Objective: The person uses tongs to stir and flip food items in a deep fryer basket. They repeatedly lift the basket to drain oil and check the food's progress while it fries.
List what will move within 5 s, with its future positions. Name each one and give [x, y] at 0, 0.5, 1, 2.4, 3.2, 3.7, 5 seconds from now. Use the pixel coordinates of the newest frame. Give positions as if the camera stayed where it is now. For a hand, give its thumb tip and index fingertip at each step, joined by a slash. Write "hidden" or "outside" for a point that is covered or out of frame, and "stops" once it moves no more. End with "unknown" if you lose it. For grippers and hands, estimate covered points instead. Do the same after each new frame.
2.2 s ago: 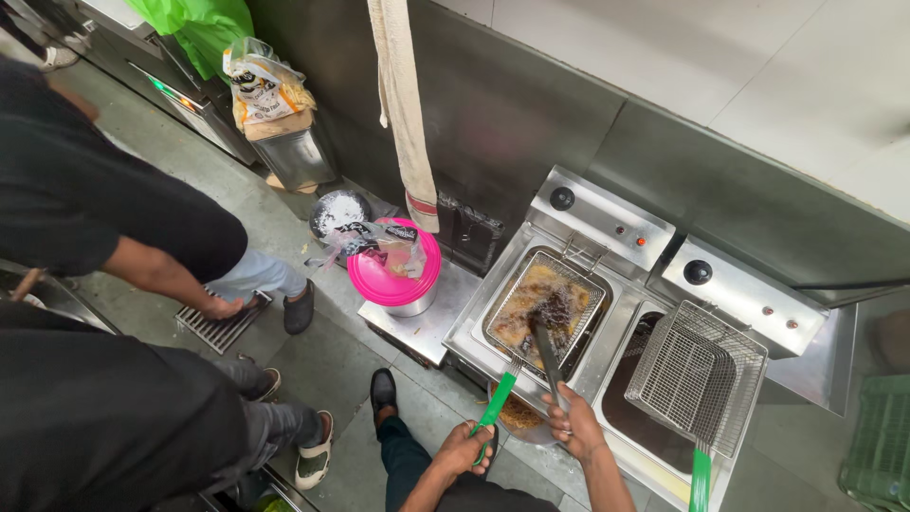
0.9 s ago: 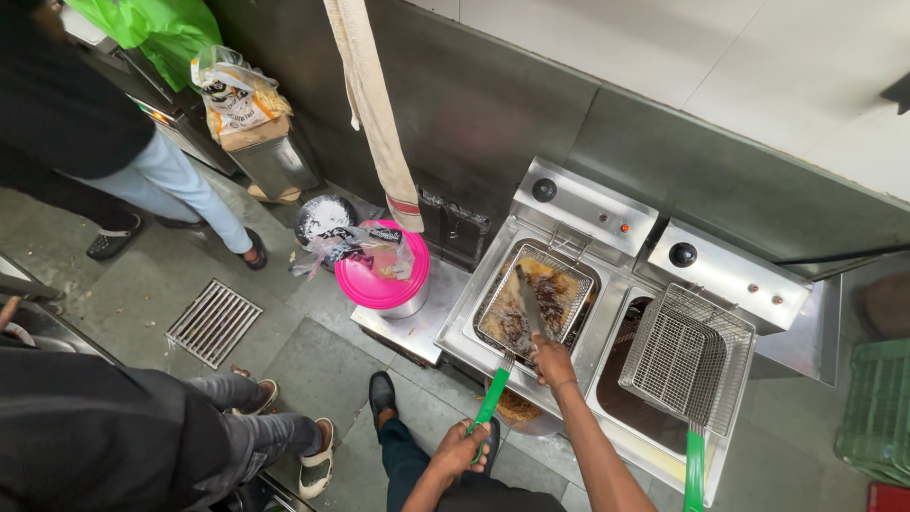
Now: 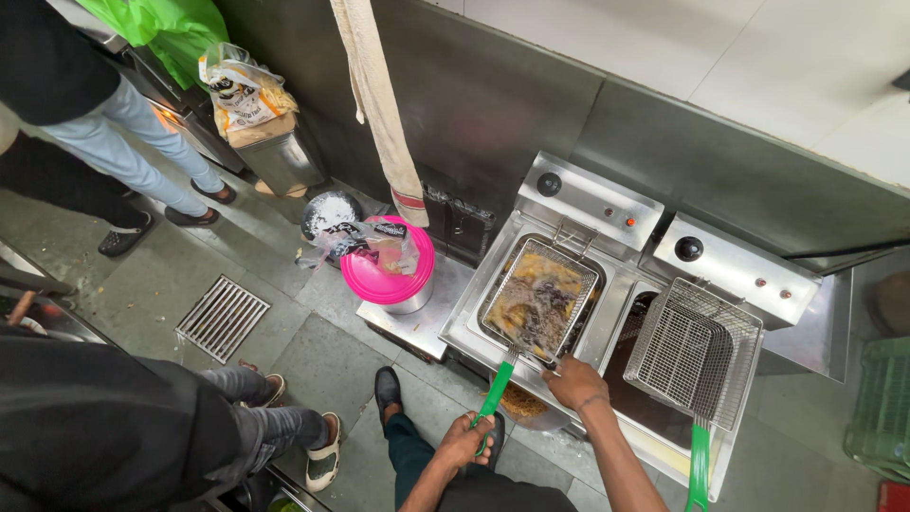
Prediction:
metal tongs: [543, 351] [571, 342] [546, 353] [554, 361] [553, 359] [539, 341] [554, 333]
right hand: [543, 373]/[562, 369] [568, 368]/[592, 369] [544, 364]/[563, 366] [560, 375]/[569, 401] [571, 380]/[573, 402] [561, 352]/[545, 370] [552, 352]/[560, 375]

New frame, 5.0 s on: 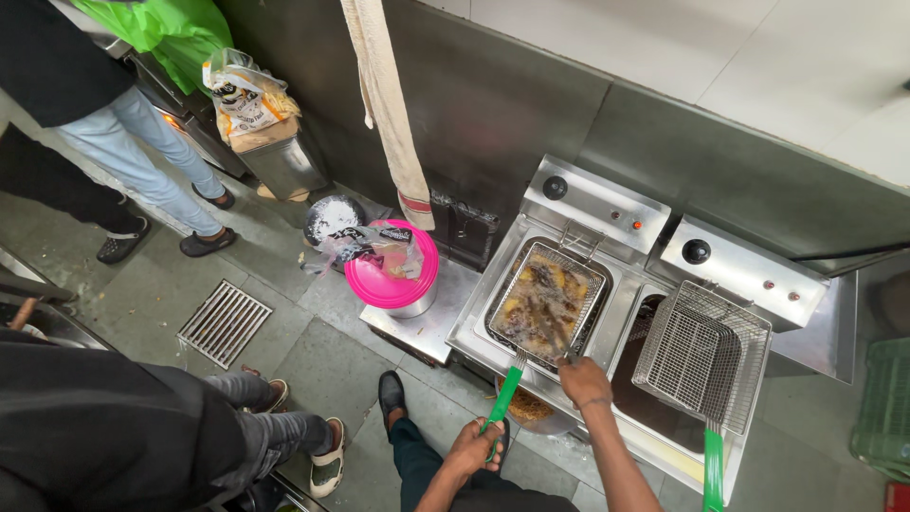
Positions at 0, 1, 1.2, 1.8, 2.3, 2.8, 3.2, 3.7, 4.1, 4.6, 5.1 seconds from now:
metal tongs: [560, 338] [562, 303] [548, 307] [580, 341] [543, 362] [562, 345] [554, 333] [579, 338] [577, 343] [574, 356] [572, 358]
left hand: [502, 424]/[500, 433] [499, 424]/[498, 433] [499, 424]/[498, 434] [498, 427]/[498, 436] [498, 426]/[497, 435] [497, 424]/[500, 424] [511, 411]/[509, 411] [516, 412]/[514, 416] [508, 423]/[506, 427] [508, 417]/[509, 418] [502, 401]/[504, 405]
right hand: [559, 357]/[567, 380] [564, 320]/[575, 344] [550, 326]/[559, 347] [581, 369]/[604, 379] [554, 372]/[553, 394] [572, 369]/[565, 391] [567, 353]/[549, 367] [596, 374]/[572, 385] [594, 376]/[569, 389] [590, 381]/[567, 394] [588, 382]/[565, 394]

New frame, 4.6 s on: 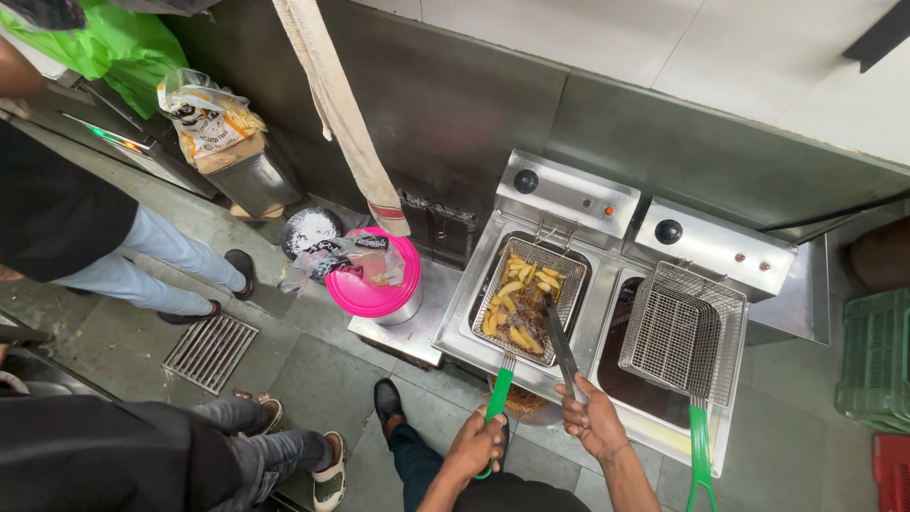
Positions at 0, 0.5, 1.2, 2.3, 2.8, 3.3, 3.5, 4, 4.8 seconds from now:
metal tongs: [562, 351] [561, 353] [558, 347] [518, 345] [555, 330] [522, 350] [529, 358] [532, 359] [552, 336]
left hand: [502, 420]/[503, 421] [495, 404]/[498, 408] [494, 396]/[497, 406] [492, 395]/[498, 402] [488, 393]/[497, 400] [493, 397]/[499, 402] [494, 397]/[496, 402] [494, 396]/[500, 401] [489, 405]/[493, 407]
right hand: [580, 374]/[559, 390] [578, 376]/[557, 390] [576, 374]/[556, 389] [528, 361]/[534, 386] [556, 357]/[572, 367] [527, 374]/[540, 388] [530, 373]/[551, 382] [526, 374]/[548, 383] [561, 357]/[571, 377]

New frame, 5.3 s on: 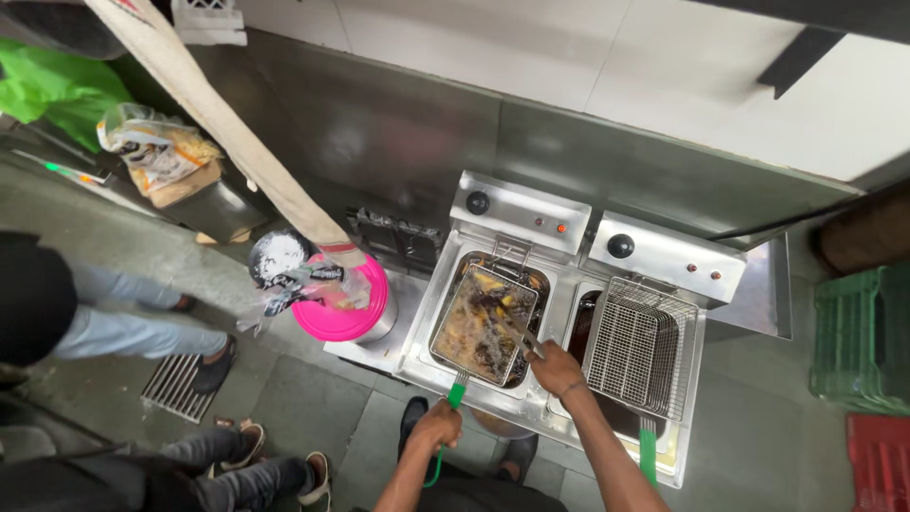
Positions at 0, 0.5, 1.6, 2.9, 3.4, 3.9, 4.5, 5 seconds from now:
metal tongs: [520, 336] [515, 330] [499, 333] [475, 387] [479, 382] [505, 355] [513, 357] [502, 359]
left hand: [455, 417]/[455, 419] [461, 410]/[455, 415] [461, 411]/[462, 415] [452, 425]/[456, 431] [451, 425]/[456, 429] [452, 423]/[458, 429] [448, 442]/[443, 422] [445, 442]/[442, 423]
right hand: [528, 352]/[543, 351] [529, 350]/[541, 340] [512, 347]/[528, 344] [476, 418]/[494, 416] [476, 394]/[496, 376] [502, 389]/[526, 380] [500, 411]/[512, 404] [494, 411]/[505, 406]

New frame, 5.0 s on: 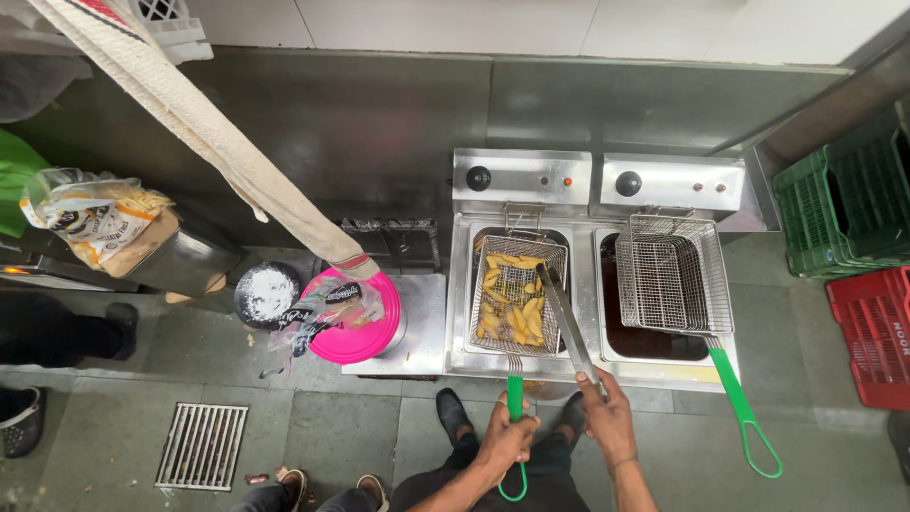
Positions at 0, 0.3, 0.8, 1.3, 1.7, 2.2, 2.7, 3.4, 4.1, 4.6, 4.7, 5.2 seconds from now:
metal tongs: [567, 324] [567, 330] [559, 331] [546, 350] [554, 328] [517, 323] [560, 338] [547, 347] [540, 343] [546, 303] [529, 311] [545, 303]
left hand: [536, 421]/[525, 405] [538, 405]/[527, 394] [514, 375]/[525, 383] [518, 377]/[531, 388] [521, 380]/[532, 388] stops
right hand: [579, 377]/[582, 369] [579, 377]/[579, 371] [572, 378]/[572, 372] [558, 385]/[554, 393] [568, 346]/[552, 356] [542, 356]/[538, 364] [572, 368]/[588, 361] [566, 373]/[578, 355] [550, 364]/[570, 370] [552, 328]/[555, 339] [542, 334]/[549, 338] [553, 329]/[568, 322]

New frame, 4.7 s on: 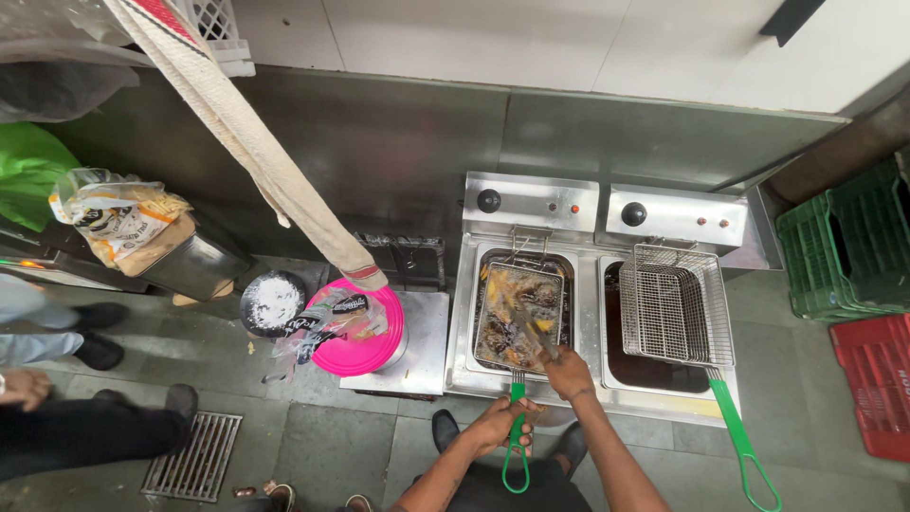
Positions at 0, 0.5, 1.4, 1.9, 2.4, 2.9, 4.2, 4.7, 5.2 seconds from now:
metal tongs: [532, 331] [548, 324] [534, 315] [560, 337] [527, 350] [560, 351] [560, 354] [529, 355] [546, 369]
right hand: [543, 355]/[550, 360] [555, 350]/[569, 344] [540, 336]/[555, 328] [562, 356]/[579, 348] [540, 375]/[551, 375] [566, 373]/[585, 380] [570, 378]/[576, 398] [551, 378]/[551, 397] [546, 381]/[564, 365]

